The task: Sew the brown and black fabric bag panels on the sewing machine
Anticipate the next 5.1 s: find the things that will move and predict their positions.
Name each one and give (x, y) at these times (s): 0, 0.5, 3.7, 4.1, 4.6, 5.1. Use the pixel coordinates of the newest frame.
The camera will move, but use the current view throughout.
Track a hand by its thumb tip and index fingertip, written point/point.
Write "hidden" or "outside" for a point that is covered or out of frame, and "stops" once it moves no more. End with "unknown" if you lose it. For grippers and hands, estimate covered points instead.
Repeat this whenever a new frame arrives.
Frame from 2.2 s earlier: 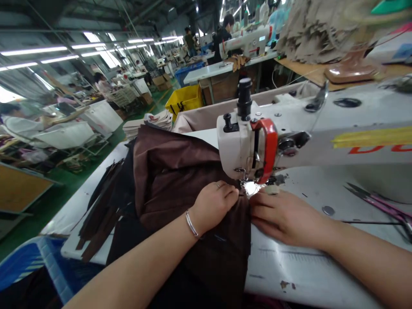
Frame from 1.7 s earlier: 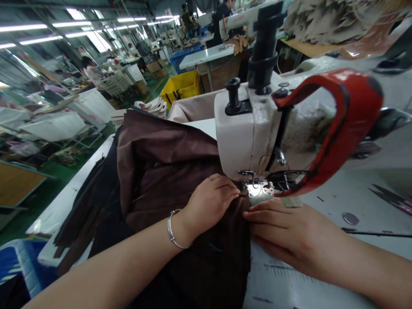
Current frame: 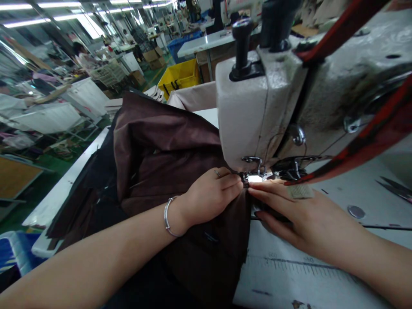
brown and black fabric bag panel: (174, 189) (174, 187) hidden outside outside (402, 268)
left hand: (240, 192)/(242, 189) (240, 189)/(241, 188) outside outside (208, 246)/(217, 217) (285, 254)/(273, 205)

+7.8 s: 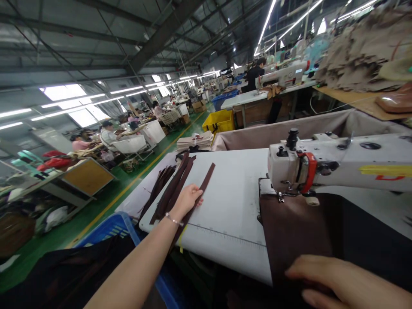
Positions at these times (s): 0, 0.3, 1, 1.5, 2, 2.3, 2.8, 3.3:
brown and black fabric bag panel: (341, 245) (349, 249) (359, 254) (360, 268) (354, 264) (352, 262) (356, 263) (359, 262)
narrow brown fabric strip: (196, 199) (258, 232) (279, 238) (285, 238) (290, 235) stops
left hand: (205, 190)/(203, 192) (246, 252)/(248, 260) (277, 231)/(282, 222) (283, 232)/(293, 225) (285, 227)/(293, 219) (284, 227)/(292, 219) (284, 227)/(292, 217) (283, 224)/(290, 215)
right hand: (289, 273)/(278, 267) (250, 222)/(259, 238) (291, 230)/(281, 212) (304, 231)/(292, 211) (307, 235)/(292, 211) (306, 234)/(290, 211) (304, 233)/(288, 210) (301, 228)/(287, 207)

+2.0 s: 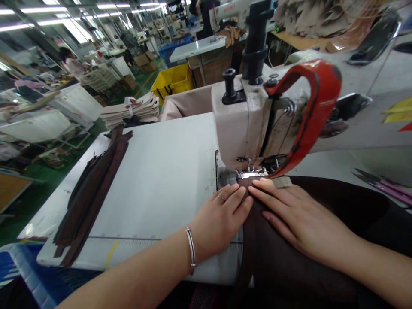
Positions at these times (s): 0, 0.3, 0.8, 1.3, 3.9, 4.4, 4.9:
brown and black fabric bag panel: (319, 249) (316, 246) (320, 246) (323, 244) outside outside outside
narrow brown fabric strip: (249, 233) (250, 234) (250, 233) (249, 233) outside outside (256, 308)
left hand: (244, 215)/(253, 200) (243, 215)/(252, 200) (243, 213)/(252, 197) (242, 210)/(249, 195) outside outside outside
right hand: (267, 214)/(252, 190) (266, 213)/(249, 190) (264, 212)/(247, 189) (261, 206)/(246, 186) unknown

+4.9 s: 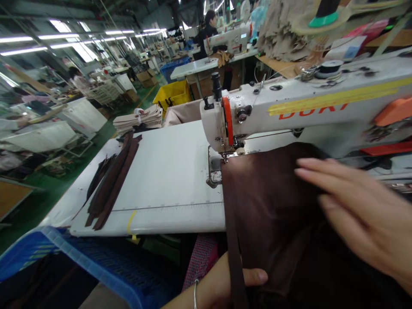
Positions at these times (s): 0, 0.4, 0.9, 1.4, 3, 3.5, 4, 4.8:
brown and black fabric bag panel: (306, 232) (302, 216) (294, 214) (291, 208) (278, 188) (304, 203) (293, 209) (282, 205)
narrow brown fabric strip: (232, 233) (231, 234) (232, 211) (231, 209) (231, 195) (231, 195) (234, 197) (229, 214)
left hand: (272, 284)/(274, 251) (259, 274)/(248, 251) (231, 212)/(227, 225) (231, 220)/(229, 224) (227, 195)/(233, 182) (224, 194)/(233, 182) (230, 199)/(234, 181) (222, 245)/(223, 251)
right hand: (295, 204)/(280, 180) (260, 228)/(240, 215) (261, 225)/(242, 217) (260, 226)/(242, 216) (257, 180)/(240, 175) unknown

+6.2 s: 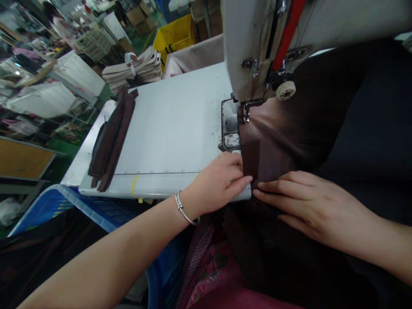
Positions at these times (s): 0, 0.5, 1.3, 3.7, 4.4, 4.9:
brown and black fabric bag panel: (328, 176) (328, 155) (323, 144) (290, 162) (291, 170) (288, 164)
narrow brown fabric strip: (252, 176) (251, 175) (253, 161) (233, 122) (235, 136) (237, 137)
left hand: (252, 182)/(248, 186) (250, 191)/(260, 176) (245, 157)/(254, 148) (207, 93)/(212, 93) (243, 154)/(239, 130) (221, 144)/(232, 140)
right hand: (278, 209)/(258, 196) (284, 198)/(260, 190) (272, 158)/(257, 157) (260, 138)/(241, 142) (259, 155)/(251, 144) (274, 143)/(269, 145)

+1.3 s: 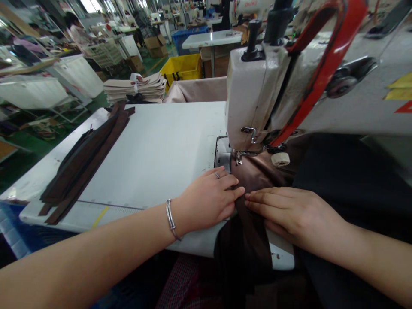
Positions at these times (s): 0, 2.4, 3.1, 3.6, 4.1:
brown and black fabric bag panel: (315, 210) (282, 221) (283, 228) (280, 222) (280, 220)
narrow brown fabric strip: (245, 210) (227, 162) (228, 177) (229, 179) (235, 183)
left hand: (236, 203)/(246, 193) (205, 132)/(210, 131) (234, 199)/(232, 171) (213, 183)/(224, 181) (220, 184)/(229, 187)
right hand: (265, 213)/(249, 207) (253, 185)/(233, 184) (250, 201)/(243, 188) (266, 192)/(261, 192) (252, 194)/(242, 195)

